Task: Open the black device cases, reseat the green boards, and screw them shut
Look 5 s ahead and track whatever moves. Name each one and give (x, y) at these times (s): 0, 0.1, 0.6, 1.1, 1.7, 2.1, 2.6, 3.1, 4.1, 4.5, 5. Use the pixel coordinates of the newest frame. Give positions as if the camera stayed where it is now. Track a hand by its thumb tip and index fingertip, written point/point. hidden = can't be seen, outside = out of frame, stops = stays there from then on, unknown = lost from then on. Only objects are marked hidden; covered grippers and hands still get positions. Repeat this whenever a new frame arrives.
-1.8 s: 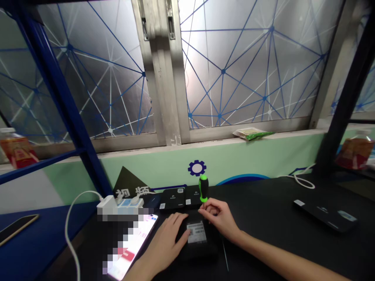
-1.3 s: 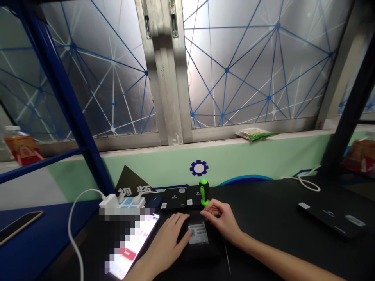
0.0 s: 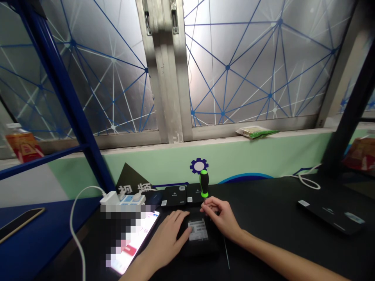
lime green and black screwdriver: (204, 191) (204, 191) (205, 194) (204, 193) (201, 194) (203, 193) (206, 195) (206, 192) (221, 196) (231, 218) (226, 216)
right hand: (202, 205)/(203, 209) (202, 205)/(203, 210) (200, 208)/(204, 210) (203, 206)/(202, 208) (201, 209)/(202, 210) (203, 206)/(201, 206) (200, 209)/(205, 208) (204, 205)/(203, 207) (208, 203)/(205, 206) (210, 205)/(207, 211) (206, 207)/(210, 219)

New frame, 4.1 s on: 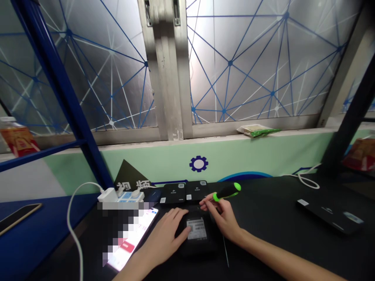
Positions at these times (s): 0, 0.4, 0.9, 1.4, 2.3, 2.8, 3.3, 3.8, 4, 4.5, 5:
lime green and black screwdriver: (221, 194) (230, 216) (226, 214) (223, 217) (228, 206) (230, 203) (224, 196) (206, 194) (203, 197) (204, 198) (207, 199)
black device case with white label: (197, 233) (197, 233) (197, 233) (197, 233) (196, 242) (192, 240) (193, 239) (195, 237) stops
left hand: (190, 227)/(190, 214) (189, 229)/(190, 216) (189, 229)/(190, 214) (190, 229)/(192, 212) (185, 231)/(189, 217) (180, 224)/(183, 221) stops
right hand: (207, 201)/(204, 203) (210, 203)/(206, 209) (205, 205)/(209, 217) (204, 210)/(203, 219) (212, 194)/(216, 211) (214, 191)/(220, 209) (206, 190)/(214, 207) (191, 195)/(204, 205) (189, 204)/(203, 208) (197, 212)/(201, 216) (202, 210)/(202, 219)

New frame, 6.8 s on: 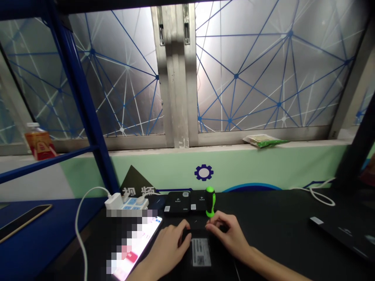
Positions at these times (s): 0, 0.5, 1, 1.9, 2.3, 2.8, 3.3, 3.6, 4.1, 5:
lime green and black screwdriver: (210, 209) (211, 208) (211, 210) (211, 207) (211, 205) (212, 209) (217, 205) (226, 204) (239, 228) (237, 230)
left hand: (189, 234)/(190, 234) (189, 234)/(190, 235) (190, 234)/(191, 234) (191, 233)/(191, 234) (190, 233)/(191, 234) (191, 234)/(191, 234) (191, 234)/(191, 236) (191, 234)/(191, 235) (191, 234)/(191, 235) (193, 234)/(198, 226)
right hand: (206, 226)/(210, 230) (209, 224)/(206, 229) (206, 226)/(210, 230) (207, 225)/(210, 228) (210, 223)/(208, 225) (208, 226)/(211, 227) (214, 220)/(209, 224) (217, 216)/(212, 220) (222, 218)/(217, 236) (220, 219)/(216, 238)

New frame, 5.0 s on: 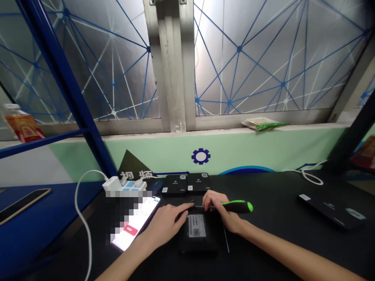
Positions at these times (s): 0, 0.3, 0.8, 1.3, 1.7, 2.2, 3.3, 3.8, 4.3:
lime green and black screwdriver: (229, 206) (231, 207) (233, 202) (235, 198) (234, 191) (218, 189) (209, 194) stops
black device case with white label: (197, 230) (197, 230) (194, 244) (192, 231) (195, 230) stops
left hand: (187, 212)/(193, 205) (187, 211)/(192, 206) (189, 219)/(183, 220) (181, 210)/(183, 212) (183, 208)/(185, 212) (184, 208)/(187, 213) (187, 208)/(189, 214) (185, 207)/(187, 208) (186, 209)/(186, 211)
right hand: (213, 197)/(209, 214) (215, 197)/(211, 215) (217, 191)/(213, 210) (220, 188)/(217, 205) (217, 184)/(221, 203) (200, 187)/(210, 205) (205, 206)/(201, 207) (202, 209)/(206, 211) (204, 208)/(202, 211)

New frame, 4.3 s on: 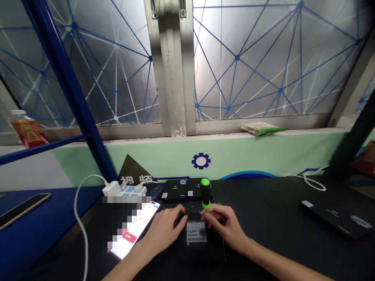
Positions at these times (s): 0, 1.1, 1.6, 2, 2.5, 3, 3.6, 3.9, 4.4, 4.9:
lime green and black screwdriver: (206, 201) (212, 200) (207, 203) (207, 200) (207, 200) (208, 199) (209, 199) (210, 201) (207, 204) (214, 201)

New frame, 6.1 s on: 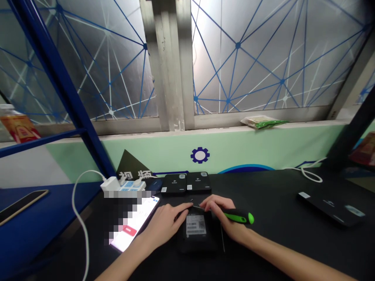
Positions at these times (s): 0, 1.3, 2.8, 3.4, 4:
lime green and black screwdriver: (230, 214) (237, 206) (233, 205) (231, 211) (226, 208)
black device case with white label: (197, 230) (191, 232) (194, 243) (194, 237) (194, 238)
left hand: (187, 210)/(192, 204) (185, 214)/(185, 208) (188, 226)/(169, 229) (183, 206)/(178, 218) (177, 194)/(176, 207)
right hand: (210, 203)/(209, 215) (223, 191)/(216, 208) (220, 193)/(222, 188) (219, 192)/(222, 191) (218, 272)/(196, 228)

